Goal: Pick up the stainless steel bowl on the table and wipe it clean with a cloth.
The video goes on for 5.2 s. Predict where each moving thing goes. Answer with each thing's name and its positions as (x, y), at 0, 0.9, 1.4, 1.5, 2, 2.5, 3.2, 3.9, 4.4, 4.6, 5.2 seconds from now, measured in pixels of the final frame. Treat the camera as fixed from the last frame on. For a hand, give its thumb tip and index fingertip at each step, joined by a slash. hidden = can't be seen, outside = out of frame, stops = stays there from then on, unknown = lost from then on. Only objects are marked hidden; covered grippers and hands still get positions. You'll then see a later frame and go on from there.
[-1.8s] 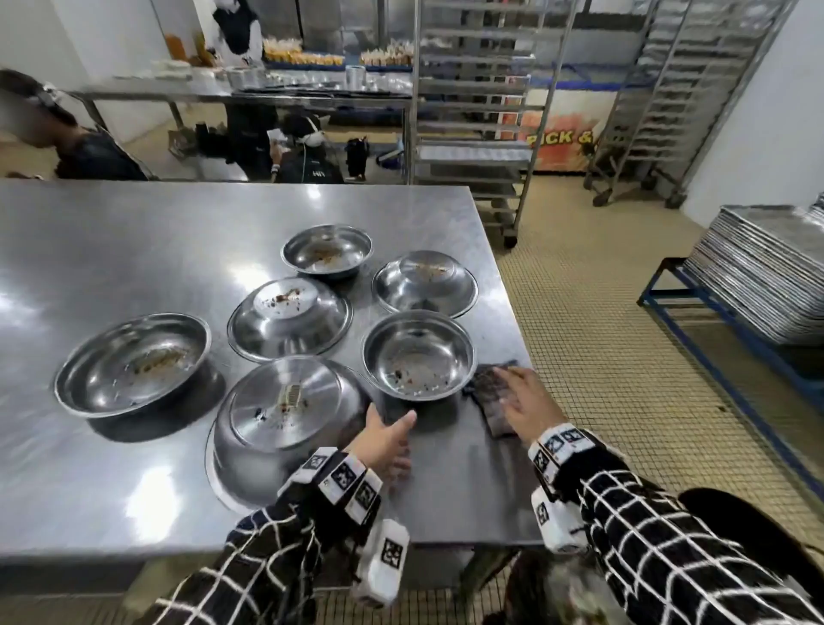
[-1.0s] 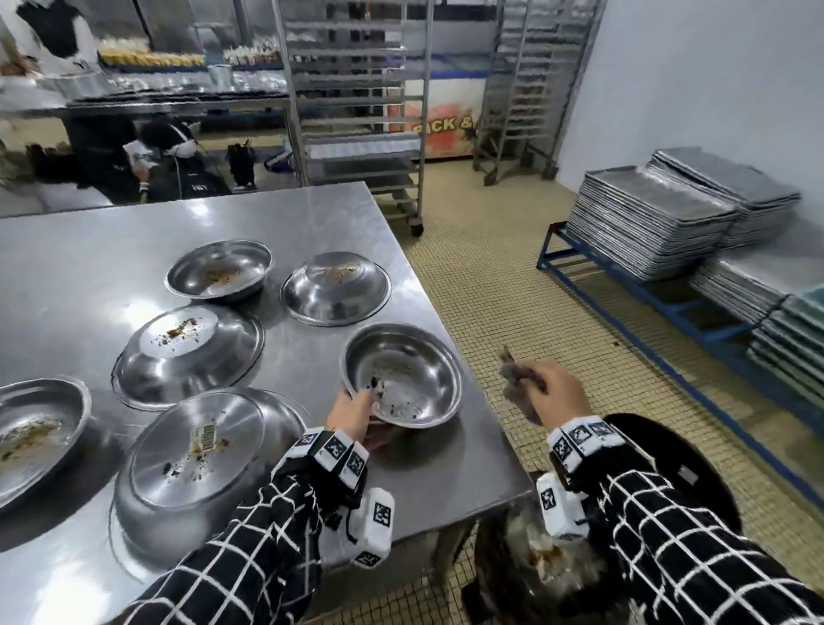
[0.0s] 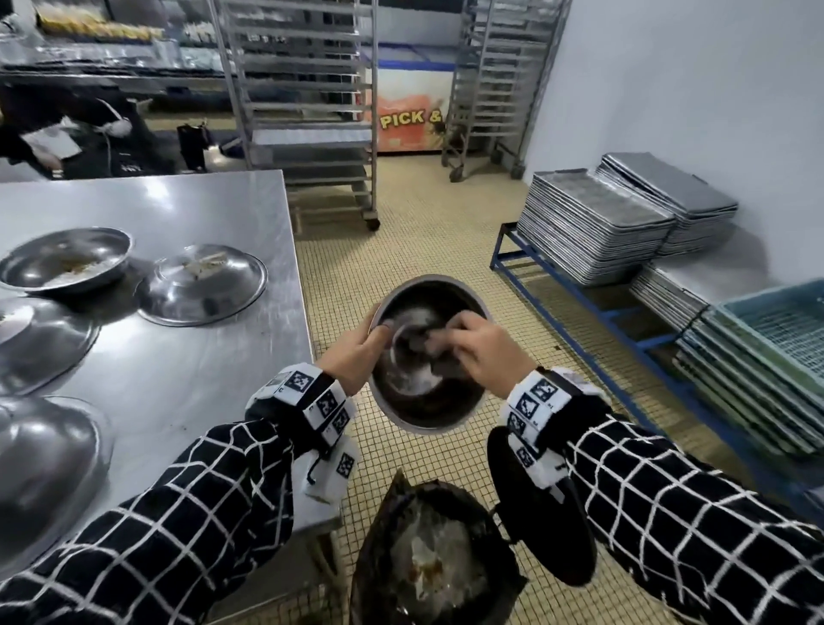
stainless steel bowl: (427, 353) (467, 324) (476, 327) (474, 322) (454, 318) (474, 299) (478, 301) (443, 314) (437, 337) (441, 298) (411, 304)
dark gray cloth: (438, 350) (458, 395) (450, 321) (443, 337) (486, 318) (460, 322) (436, 335) (447, 344) (500, 296) (519, 303) (459, 305)
left hand: (391, 317)/(399, 308) (441, 303)/(454, 271) (453, 287)/(459, 269) (449, 282)/(457, 263) (435, 285)/(441, 265) (449, 264)/(455, 240) (439, 268)/(447, 247) (406, 277)/(411, 265) (402, 287)/(407, 296) (405, 303)/(381, 271) (371, 284)/(371, 284)
right hand: (457, 349)/(436, 337) (464, 378)/(455, 373) (457, 318)/(448, 301) (440, 340)/(429, 327) (494, 326)/(489, 303) (462, 331)/(457, 317) (426, 360)/(412, 332) (448, 359)/(447, 335) (488, 305)/(491, 302) (499, 311)/(503, 311) (448, 323)/(458, 303)

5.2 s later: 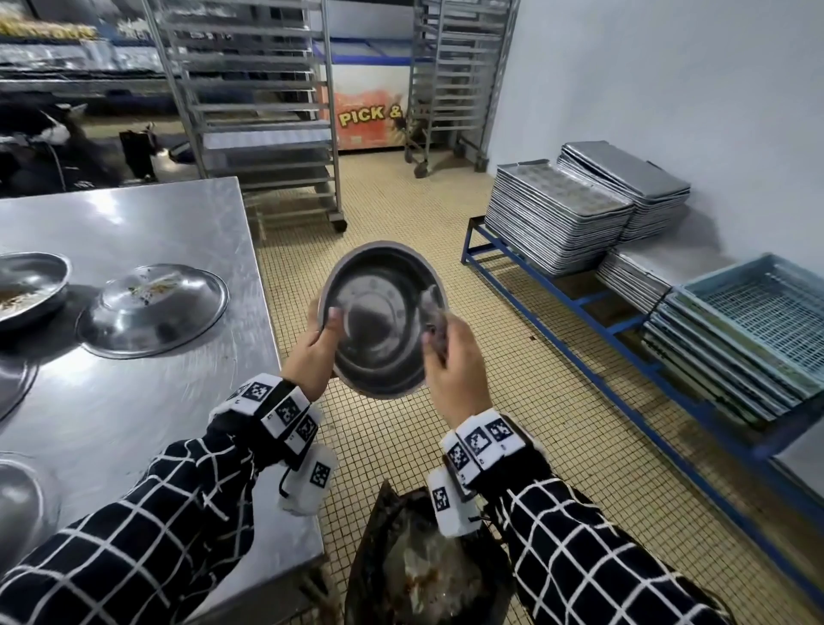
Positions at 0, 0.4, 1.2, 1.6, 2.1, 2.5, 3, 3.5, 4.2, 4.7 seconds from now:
stainless steel bowl: (382, 320) (389, 308) (402, 323) (400, 333) (375, 310) (375, 329) (375, 304) (383, 331) (371, 297) (365, 307)
dark gray cloth: (433, 317) (381, 349) (460, 296) (479, 312) (456, 332) (350, 369) (357, 348) (433, 293) (455, 315) (336, 353)
left hand: (337, 304)/(337, 300) (332, 290)/(332, 278) (350, 302)/(362, 300) (352, 306)/(336, 287) (327, 337)/(314, 302) (328, 307)/(324, 293) (330, 273)/(333, 263) (342, 300)/(343, 285) (332, 329)/(306, 288) (319, 298)/(317, 268)
right hand: (422, 338)/(432, 314) (379, 382)/(374, 349) (439, 328)/(462, 286) (456, 316)/(459, 319) (454, 328)/(447, 336) (334, 396)/(336, 361) (341, 376)/(333, 349) (422, 322)/(435, 280) (438, 308)/(432, 316) (325, 391)/(327, 347)

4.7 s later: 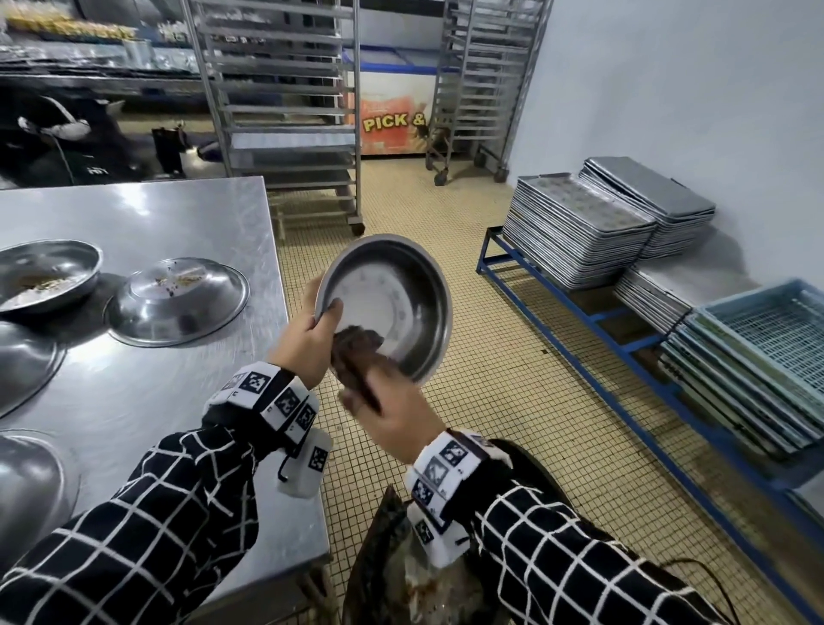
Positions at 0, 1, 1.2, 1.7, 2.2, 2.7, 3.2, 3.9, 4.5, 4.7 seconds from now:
stainless steel bowl: (385, 311) (381, 345) (380, 354) (379, 336) (388, 338) (387, 331) (400, 303) (382, 307) (395, 284) (384, 319)
dark gray cloth: (354, 354) (418, 301) (422, 283) (460, 324) (468, 303) (469, 287) (494, 290) (472, 270) (486, 278) (469, 273)
left hand: (341, 299)/(341, 270) (333, 336)/(334, 309) (328, 340)/(336, 331) (333, 311)/(340, 300) (318, 306)/(344, 317) (322, 291)/(345, 310) (343, 285)/(355, 297) (327, 287)/(328, 268) (360, 302)/(341, 278) (334, 282)/(347, 308)
right hand: (342, 391)/(345, 348) (409, 338)/(416, 293) (424, 301)/(419, 283) (446, 327)/(453, 301) (455, 311)/(455, 289) (457, 297)/(454, 272) (470, 298)/(475, 267) (456, 282)/(457, 249) (468, 286)/(473, 259) (457, 285)/(452, 258)

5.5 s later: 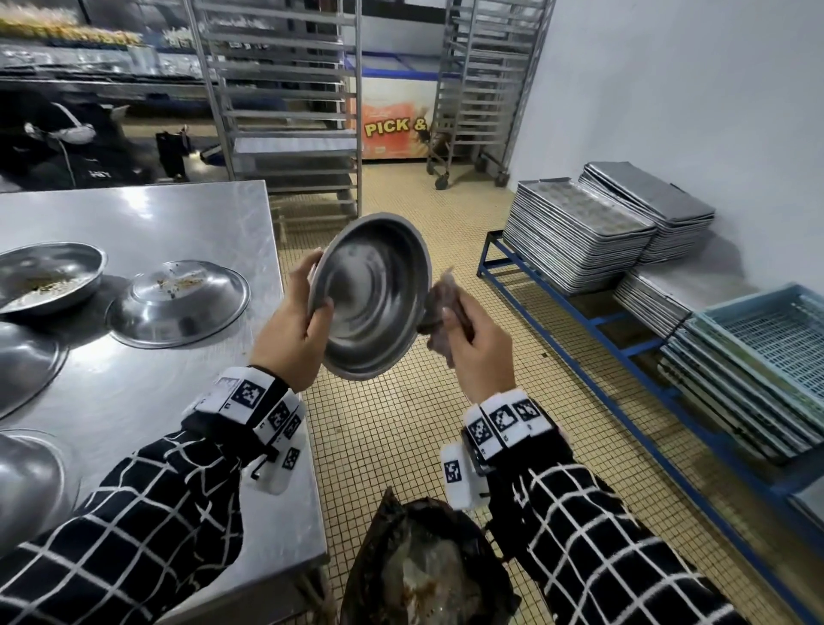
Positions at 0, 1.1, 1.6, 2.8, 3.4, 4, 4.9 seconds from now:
stainless steel bowl: (369, 296) (403, 365) (393, 322) (413, 333) (399, 341) (399, 348) (411, 362)
dark gray cloth: (443, 313) (458, 305) (403, 305) (427, 313) (477, 327) (440, 301) (463, 301)
left hand: (327, 301)/(322, 250) (362, 313)/(369, 333) (342, 287)/(358, 297) (359, 300)/(379, 307) (358, 309)/(367, 329) (361, 313)/(366, 332) (361, 314)/(376, 319)
right hand: (443, 312)/(444, 287) (461, 304)/(459, 303) (397, 335)/(404, 290) (415, 349)/(426, 301) (481, 330)/(484, 315) (428, 331)/(438, 295) (465, 304)/(455, 303)

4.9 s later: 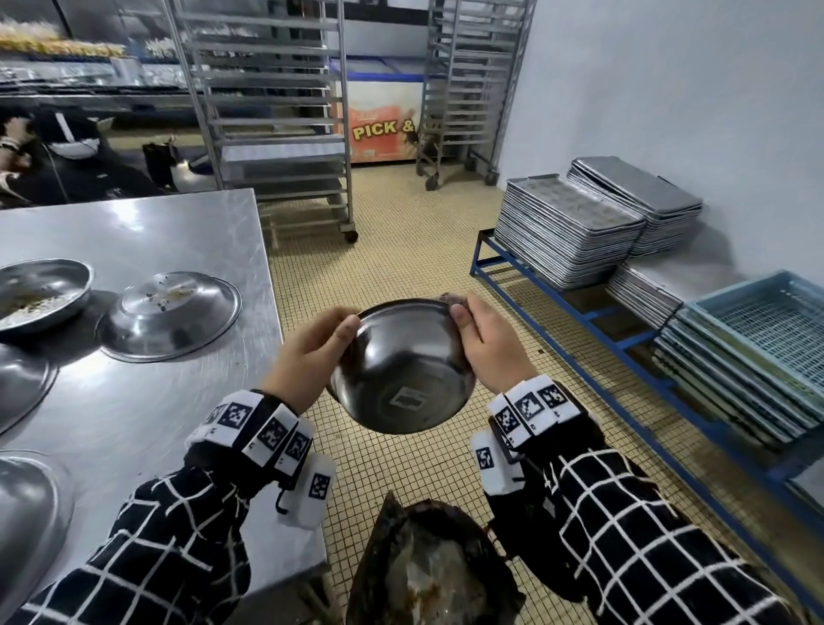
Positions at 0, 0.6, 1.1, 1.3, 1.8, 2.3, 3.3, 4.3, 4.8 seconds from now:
stainless steel bowl: (402, 365) (375, 361) (384, 369) (392, 371) (402, 371) (382, 363) (397, 341) (391, 343) (388, 341)
dark gray cloth: (452, 302) (431, 304) (427, 303) (464, 362) (445, 310) (421, 307) (477, 361) (458, 305) (430, 283)
left hand: (349, 319)/(365, 323) (329, 307)/(342, 329) (348, 313)/(361, 335) (331, 323)/(346, 341) (358, 327)/(366, 335) (339, 321)/(353, 339) (330, 317)/(340, 323) (331, 309)/(349, 322) (350, 306)/(359, 331)
right hand: (453, 304)/(444, 304) (430, 323)/(421, 314) (434, 318)/(435, 296) (466, 347)/(442, 369) (443, 302)/(441, 311) (411, 323)/(420, 305) (484, 338)/(468, 332) (465, 320)/(457, 303) (420, 306)/(419, 272)

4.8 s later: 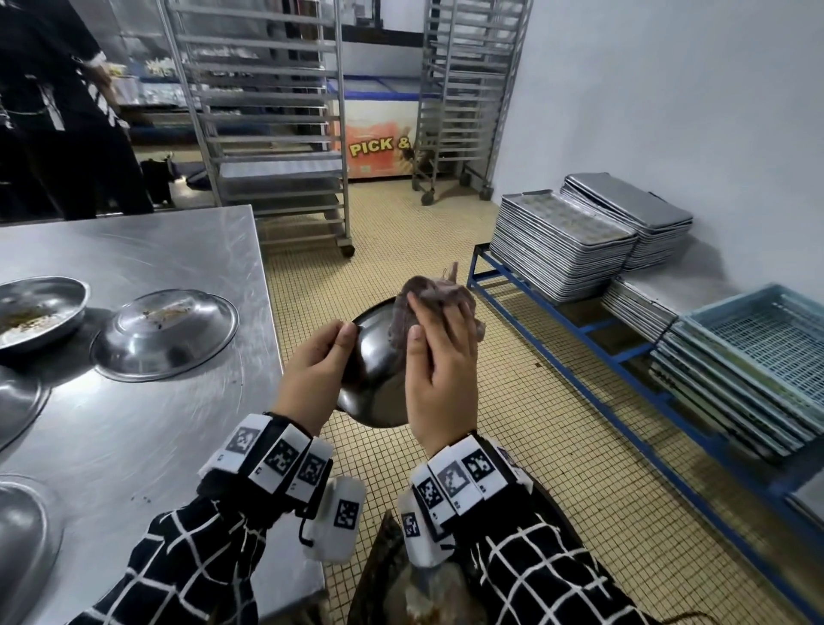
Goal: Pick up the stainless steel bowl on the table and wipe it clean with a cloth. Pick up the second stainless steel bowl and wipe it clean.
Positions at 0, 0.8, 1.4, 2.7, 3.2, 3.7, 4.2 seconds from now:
stainless steel bowl: (389, 362) (407, 379) (403, 376) (171, 451) (177, 446) stops
dark gray cloth: (430, 304) (452, 331) (470, 339) (232, 418) (216, 361) (86, 304) (71, 296)
left hand: (350, 327)/(359, 352) (364, 363)/(368, 352) (354, 348)/(364, 371) (105, 515)/(59, 489) (79, 461)/(3, 433) outside outside
right hand: (420, 327)/(420, 293) (447, 324)/(441, 329) (473, 359)/(463, 343) (212, 434)/(229, 396) (198, 360)/(198, 323) (76, 297)/(70, 280) (61, 304)/(63, 310)

